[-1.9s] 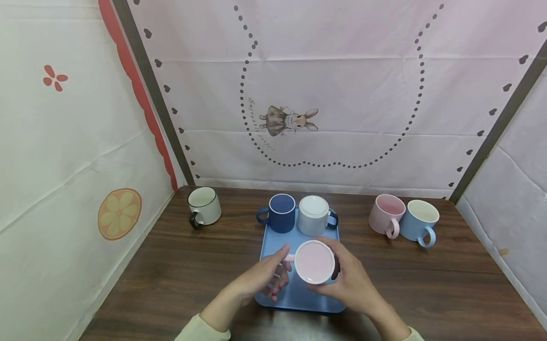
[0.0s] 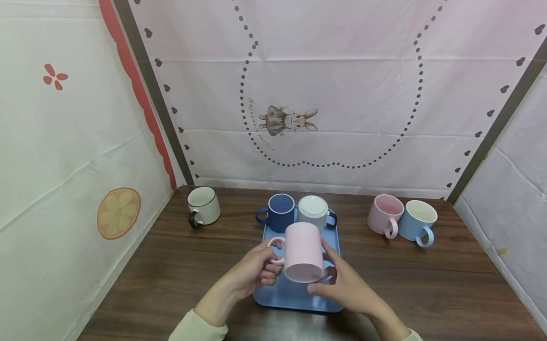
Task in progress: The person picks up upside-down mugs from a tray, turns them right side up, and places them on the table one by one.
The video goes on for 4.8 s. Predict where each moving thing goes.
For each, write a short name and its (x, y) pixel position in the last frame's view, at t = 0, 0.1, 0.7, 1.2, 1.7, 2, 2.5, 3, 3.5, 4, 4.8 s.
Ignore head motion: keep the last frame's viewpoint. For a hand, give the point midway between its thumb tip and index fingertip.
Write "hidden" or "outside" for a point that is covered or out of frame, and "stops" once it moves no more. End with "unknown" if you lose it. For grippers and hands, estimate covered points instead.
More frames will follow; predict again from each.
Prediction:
pink mug: (303, 252) (304, 252) (308, 253) (308, 258) (311, 258) (312, 259) (313, 260) (312, 261) stops
left hand: (270, 251) (271, 252) (276, 254) (276, 255) (277, 249) (278, 252) (278, 256) (276, 261) (272, 260) stops
right hand: (302, 258) (302, 256) (301, 254) (301, 255) (302, 257) (301, 259) (301, 261) (300, 263) (307, 265) (323, 261) (329, 271)

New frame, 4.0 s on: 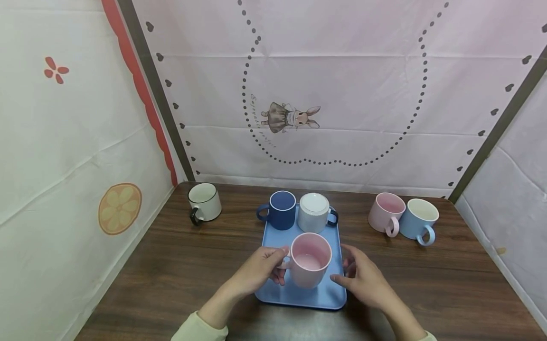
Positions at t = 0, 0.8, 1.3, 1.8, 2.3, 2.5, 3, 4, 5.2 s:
pink mug: (310, 260) (310, 260) (309, 260) (297, 247) (275, 235) (266, 229) (244, 219) (237, 211) (233, 205)
left hand: (273, 259) (273, 260) (271, 259) (262, 252) (246, 245) (239, 240) (220, 236) (218, 225) (217, 219)
right hand: (324, 259) (330, 269) stops

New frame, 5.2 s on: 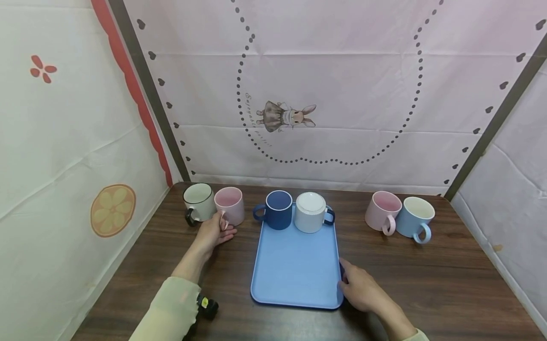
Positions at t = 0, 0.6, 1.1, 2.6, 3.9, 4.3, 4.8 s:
left hand: (213, 220) (214, 217) (209, 223) (244, 242) (245, 210) (246, 207) (251, 210)
right hand: (328, 269) (329, 269) (328, 269) (318, 257) (278, 222) stops

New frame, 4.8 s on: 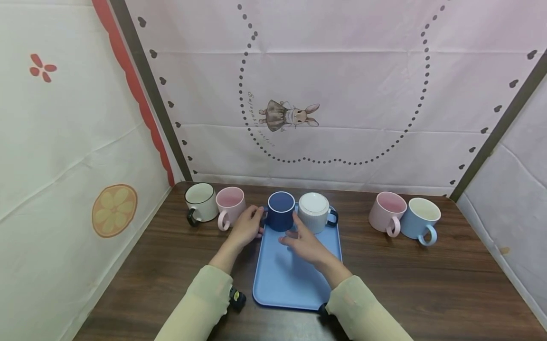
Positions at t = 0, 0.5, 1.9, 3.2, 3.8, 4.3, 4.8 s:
dark blue mug: (281, 211) (281, 212) (283, 222) (305, 245) (306, 250) (306, 252) (307, 255)
left hand: (253, 210) (255, 211) (253, 219) (271, 237) (273, 242) stops
right hand: (277, 222) (278, 225) (285, 231) (311, 238) (310, 243) stops

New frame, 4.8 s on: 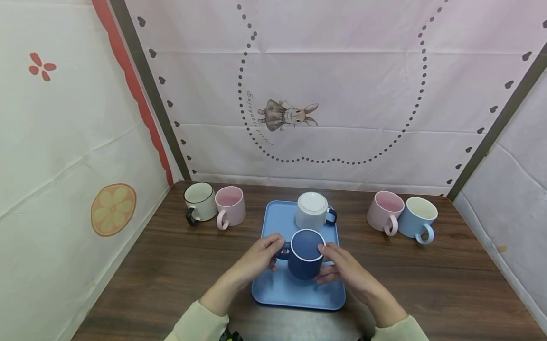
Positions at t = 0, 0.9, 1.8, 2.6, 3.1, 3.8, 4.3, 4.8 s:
left hand: (274, 244) (269, 251) (267, 244) (263, 239) (263, 241) (262, 240) (261, 239) (265, 243)

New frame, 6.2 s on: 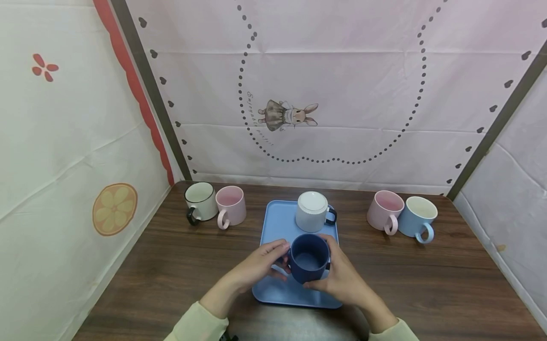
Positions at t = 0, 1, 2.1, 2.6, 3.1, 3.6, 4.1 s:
dark blue mug: (309, 259) (309, 259) (303, 257) (303, 257) (301, 257) (296, 254) (273, 251)
left hand: (280, 250) (281, 251) (269, 252) (270, 252) (268, 253) (265, 251) (247, 247)
right hand: (296, 259) (296, 259) (323, 265) (326, 266) stops

